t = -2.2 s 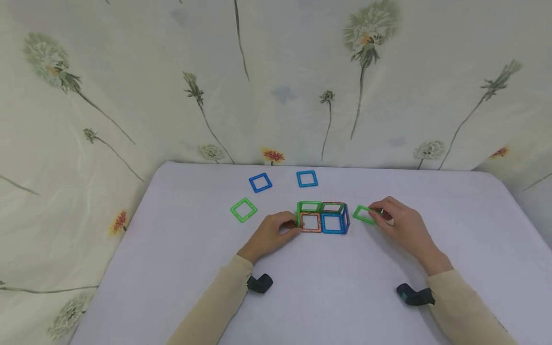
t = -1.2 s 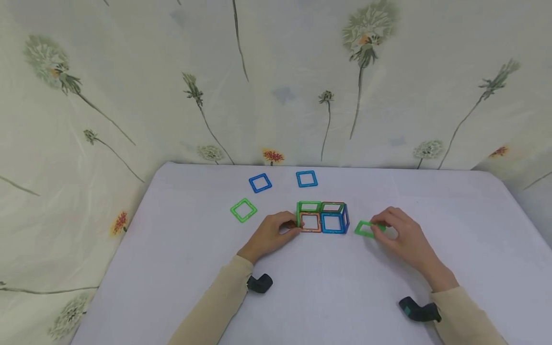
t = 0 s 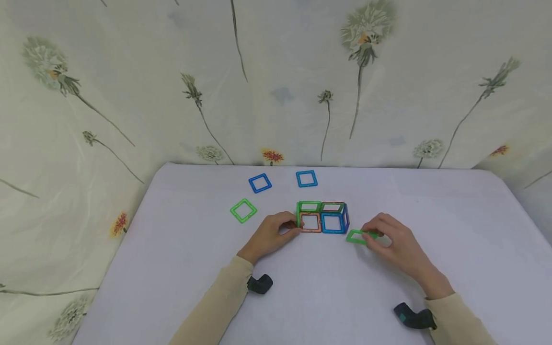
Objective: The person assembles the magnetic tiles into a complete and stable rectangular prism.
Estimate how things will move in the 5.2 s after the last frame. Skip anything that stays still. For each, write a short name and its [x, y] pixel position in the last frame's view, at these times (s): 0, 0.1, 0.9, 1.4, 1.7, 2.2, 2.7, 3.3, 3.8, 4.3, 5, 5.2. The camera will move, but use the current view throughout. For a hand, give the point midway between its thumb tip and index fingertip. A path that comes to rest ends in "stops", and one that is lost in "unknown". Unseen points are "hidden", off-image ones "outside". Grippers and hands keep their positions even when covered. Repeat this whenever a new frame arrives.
green square magnetic tile: [361, 237] [360, 237] [349, 237] [343, 237] [341, 238] [339, 239] [338, 239] [338, 237] [338, 236] [337, 236] [336, 232] [336, 231]
right hand: [370, 234] [369, 234] [360, 236] [356, 238] [354, 239] [352, 239] [351, 238] [351, 238] [350, 238] [350, 237] [349, 232] [348, 231]

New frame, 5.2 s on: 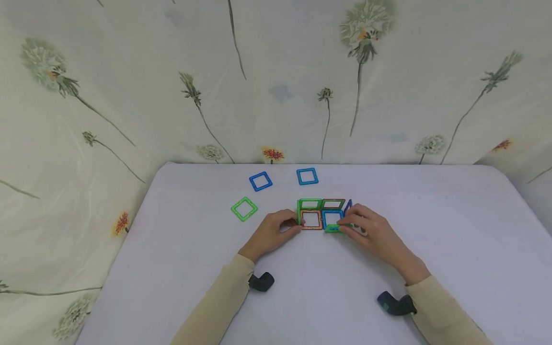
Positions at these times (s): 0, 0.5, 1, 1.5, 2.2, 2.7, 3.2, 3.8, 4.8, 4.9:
right hand: [349, 228] [347, 226] [344, 225] [344, 224] [348, 216] [352, 214] [352, 216] [347, 215] stops

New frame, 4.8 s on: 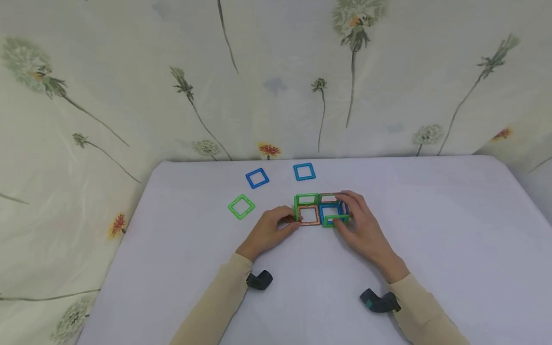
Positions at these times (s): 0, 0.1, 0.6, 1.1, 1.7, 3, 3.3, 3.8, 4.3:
left hand: [310, 221] [310, 221] [310, 220] [311, 218] [308, 215] [308, 175] [313, 173] stops
right hand: [344, 208] [345, 207] [348, 205] [350, 204] [352, 207] [352, 218] stops

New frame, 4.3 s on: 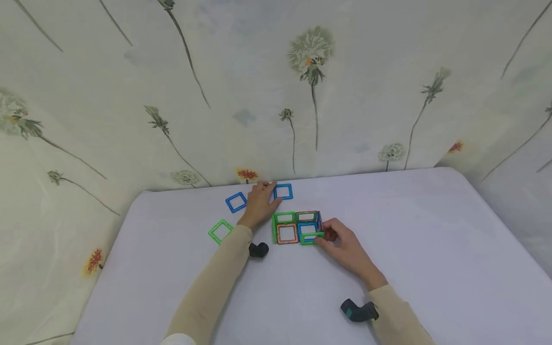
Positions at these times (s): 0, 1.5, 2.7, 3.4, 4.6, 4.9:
light blue square magnetic tile: [283, 192] [270, 194] [273, 197] [283, 210] [286, 224] [285, 224]
left hand: [290, 189] [275, 192] [276, 197] [284, 208] [287, 221] [287, 222]

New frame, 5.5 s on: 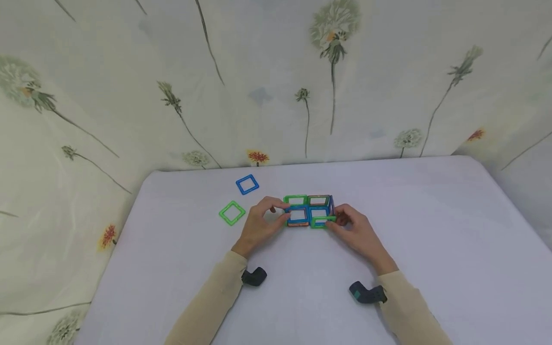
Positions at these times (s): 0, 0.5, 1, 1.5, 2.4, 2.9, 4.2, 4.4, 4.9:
left hand: [298, 210] [300, 212] [301, 214] [302, 216] [302, 219] [302, 218] [303, 215] [300, 211] [288, 198]

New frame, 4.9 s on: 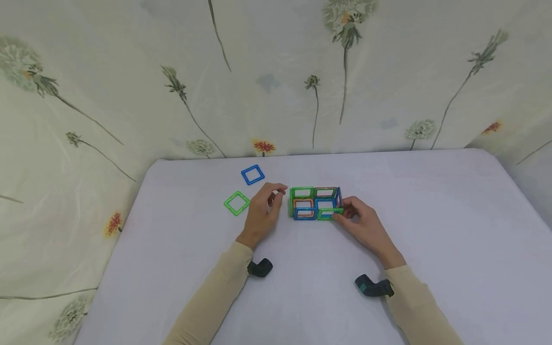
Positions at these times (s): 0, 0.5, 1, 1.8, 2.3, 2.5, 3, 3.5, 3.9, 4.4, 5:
green square magnetic tile: [237, 202] [237, 202] [237, 202] [237, 202] [237, 202] [237, 201] [236, 196] [244, 192] [254, 192] [266, 192] [275, 193]
left hand: [295, 191] [287, 189] [265, 195] [257, 203] [256, 202] [256, 201] [256, 195] [262, 193] [271, 194] [283, 196] [292, 198]

